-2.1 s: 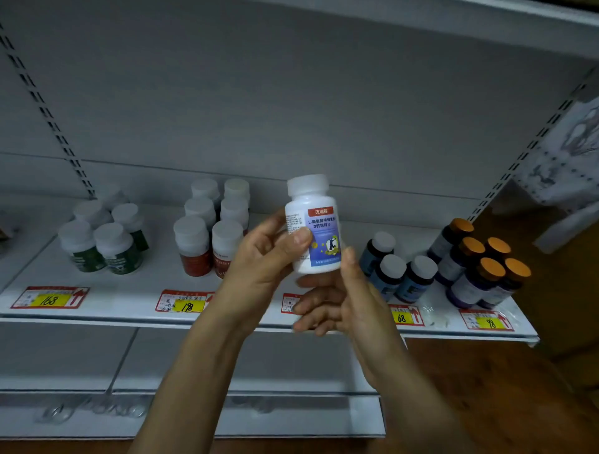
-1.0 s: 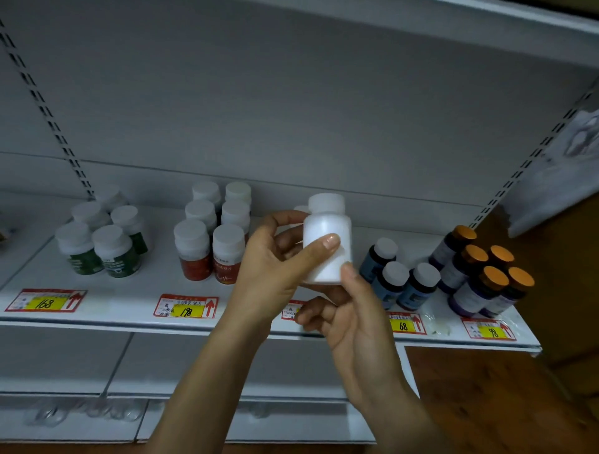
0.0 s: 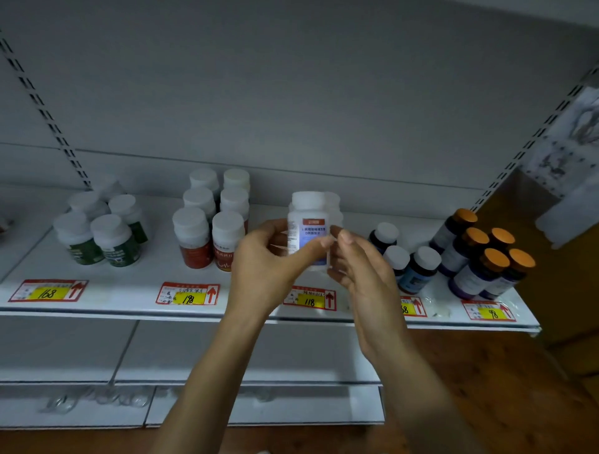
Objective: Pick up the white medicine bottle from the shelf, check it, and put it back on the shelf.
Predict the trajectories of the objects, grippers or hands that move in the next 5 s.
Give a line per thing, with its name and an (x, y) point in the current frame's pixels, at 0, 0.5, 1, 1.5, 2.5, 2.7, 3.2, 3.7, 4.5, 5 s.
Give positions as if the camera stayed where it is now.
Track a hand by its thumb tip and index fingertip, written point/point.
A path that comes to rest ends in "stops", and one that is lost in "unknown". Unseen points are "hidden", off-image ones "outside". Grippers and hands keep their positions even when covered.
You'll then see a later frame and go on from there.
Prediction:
white medicine bottle with blue label: (309, 231) (322, 241) (296, 263) (303, 257) hidden hidden (305, 251) stops
white medicine bottle with blue label: hidden hidden (301, 228) (295, 228) (327, 247) (328, 238) (327, 233) (371, 227) (334, 208) (334, 216)
left hand: (331, 237)/(308, 223) (335, 263)/(315, 217) (307, 274)/(284, 256) (311, 270)/(282, 237) (306, 247)/(341, 253) (324, 255)/(335, 251) (351, 264)/(313, 240) (351, 257)/(347, 223) (335, 240)/(317, 206) (348, 252)/(319, 211)
right hand: (339, 233)/(325, 227) (327, 233)/(336, 214) (322, 217)/(325, 218) (288, 215)/(304, 217) (336, 218)/(336, 192) (340, 239)/(360, 199) (337, 262)/(345, 231) (383, 234)/(363, 232) (350, 228)/(354, 206) (347, 233)/(349, 211)

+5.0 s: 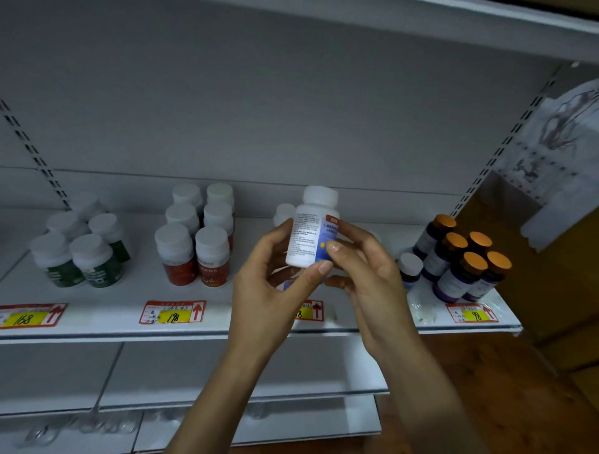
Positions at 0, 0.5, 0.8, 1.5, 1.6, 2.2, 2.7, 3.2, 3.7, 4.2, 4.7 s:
white medicine bottle with blue label: (314, 228) (314, 237) (312, 243) (303, 254) (303, 249) (302, 201) (287, 233) stops
white medicine bottle with blue label: (309, 231) (309, 231) (309, 231) (309, 231) (309, 231) (309, 231) (310, 231) (311, 231) (318, 207) (298, 230) (301, 233)
left hand: (328, 264)/(300, 224) (325, 267)/(309, 231) (317, 261)/(299, 230) (301, 276)/(288, 230) (304, 272)/(290, 229) (294, 264)/(285, 239) (290, 274)/(294, 255) (287, 273)/(293, 252) (323, 234)/(312, 206) (276, 229)/(325, 252) (280, 234)/(337, 257)
right hand: (328, 245)/(329, 223) (323, 247)/(331, 224) (320, 248)/(327, 230) (303, 274)/(316, 240) (302, 266)/(314, 230) (312, 188)/(323, 173) (275, 228)/(287, 213) (305, 228)/(314, 216) (322, 168)/(326, 163) (321, 200)/(312, 198) (314, 222)/(319, 194)

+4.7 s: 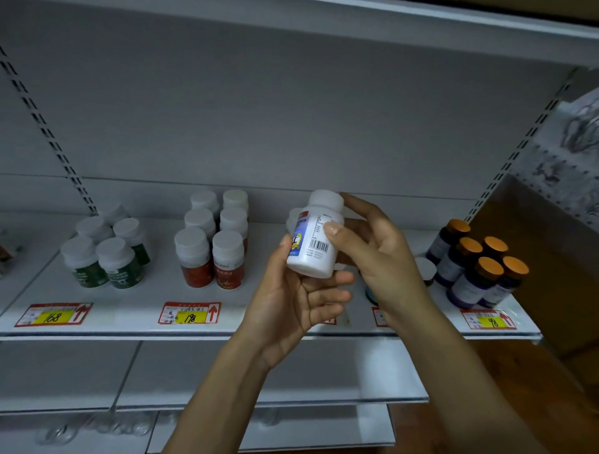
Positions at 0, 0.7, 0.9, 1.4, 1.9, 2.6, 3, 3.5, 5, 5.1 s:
white medicine bottle with blue label: (315, 234) (327, 253) (340, 258) (354, 244) (340, 242) (343, 252) (356, 253) (352, 249) (327, 237) (327, 237)
left hand: (295, 236)/(350, 260) (322, 259)/(344, 270) (326, 269)/(353, 277) (341, 261)/(354, 265) (337, 269)/(332, 251) (331, 284)/(328, 256) (323, 268)/(321, 254) (331, 252)/(343, 280) (306, 293)/(315, 262) (307, 291)/(313, 263)
right hand: (328, 225)/(332, 198) (334, 262)/(343, 218) (349, 253)/(349, 224) (367, 254)/(368, 216) (350, 272)/(353, 232) (337, 282)/(353, 249) (344, 278)/(355, 258) (366, 261)/(329, 279) (319, 224)/(333, 229) (322, 210)/(337, 206)

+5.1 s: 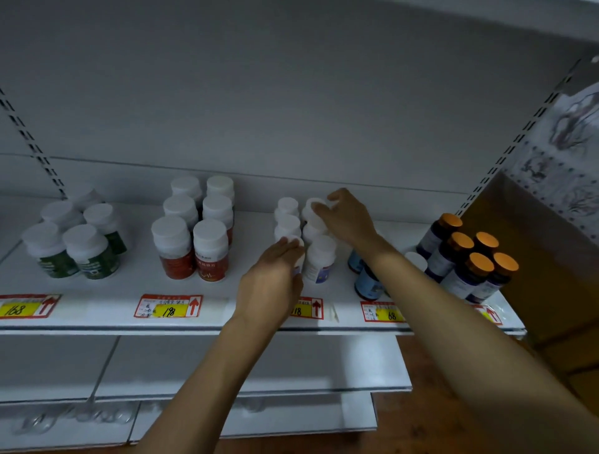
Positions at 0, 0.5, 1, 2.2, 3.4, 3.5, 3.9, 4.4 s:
white medicine bottle with blue label: (315, 208) (316, 206) (359, 218) (353, 221) (332, 170) (338, 172) (360, 182) (370, 210)
left hand: (294, 285)/(301, 255) (293, 275)/(297, 257) (311, 236)/(302, 237) (317, 233)/(345, 239) (308, 215)/(307, 205) (304, 221)/(310, 208) (331, 231)/(327, 212) (331, 235)/(341, 217)
right hand: (313, 200)/(328, 196) (312, 199)/(324, 192) (373, 177)/(376, 192) (346, 244)/(366, 205) (311, 242)/(337, 201) (319, 238)/(340, 207) (342, 223)/(338, 214) (375, 241)/(336, 237)

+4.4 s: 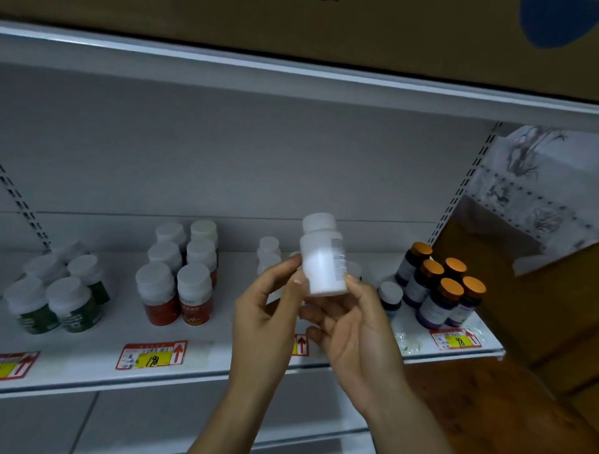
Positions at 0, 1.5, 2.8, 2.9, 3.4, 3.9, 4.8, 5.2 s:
white medicine bottle with blue label: (324, 255) (297, 271) (291, 248) stops
white medicine bottle with blue label: (269, 246) (269, 246) (269, 246) (269, 246) (263, 221) (301, 270) (308, 263) (313, 263)
left hand: (302, 274)/(310, 257) (302, 286)/(294, 263) (268, 354)/(278, 305) (267, 346)/(278, 305) (271, 336)/(273, 306) (317, 284)/(306, 258) (300, 272)/(312, 260) (298, 277)/(319, 263)
right hand: (341, 277)/(309, 274) (298, 302)/(296, 292) (278, 222)/(291, 233) (261, 235)/(274, 227) (266, 203)/(267, 191) (299, 215)/(303, 236) (317, 246)/(319, 221) (322, 251)/(324, 226)

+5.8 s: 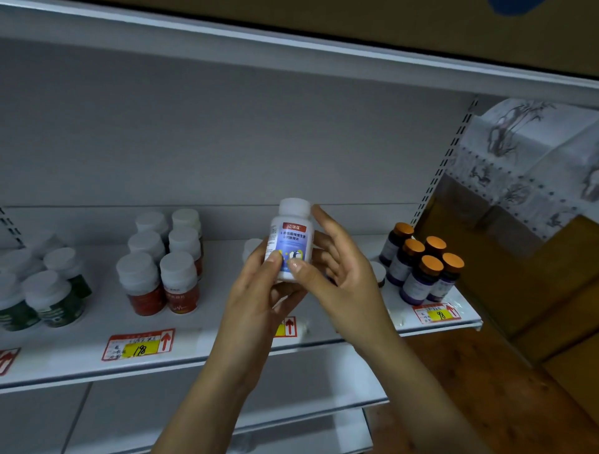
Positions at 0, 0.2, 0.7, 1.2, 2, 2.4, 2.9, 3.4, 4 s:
white medicine bottle with blue label: (290, 240) (289, 248) (275, 249) (274, 250) (279, 249) (259, 239) (219, 242) (253, 196) (251, 233)
left hand: (281, 255)/(301, 244) (280, 260)/(299, 248) (274, 270)/(279, 251) (234, 258)/(264, 243) (239, 259)/(251, 247) (254, 249)/(262, 238) (255, 246)/(243, 234) (278, 257)/(249, 225) (269, 322)/(267, 282)
right hand: (289, 264)/(310, 210) (282, 283)/(304, 226) (285, 293)/(298, 242) (278, 296)/(293, 257) (285, 264)/(286, 260) (267, 284)/(284, 246) (248, 295)/(243, 276) (264, 174)/(274, 163) (247, 225)/(254, 225)

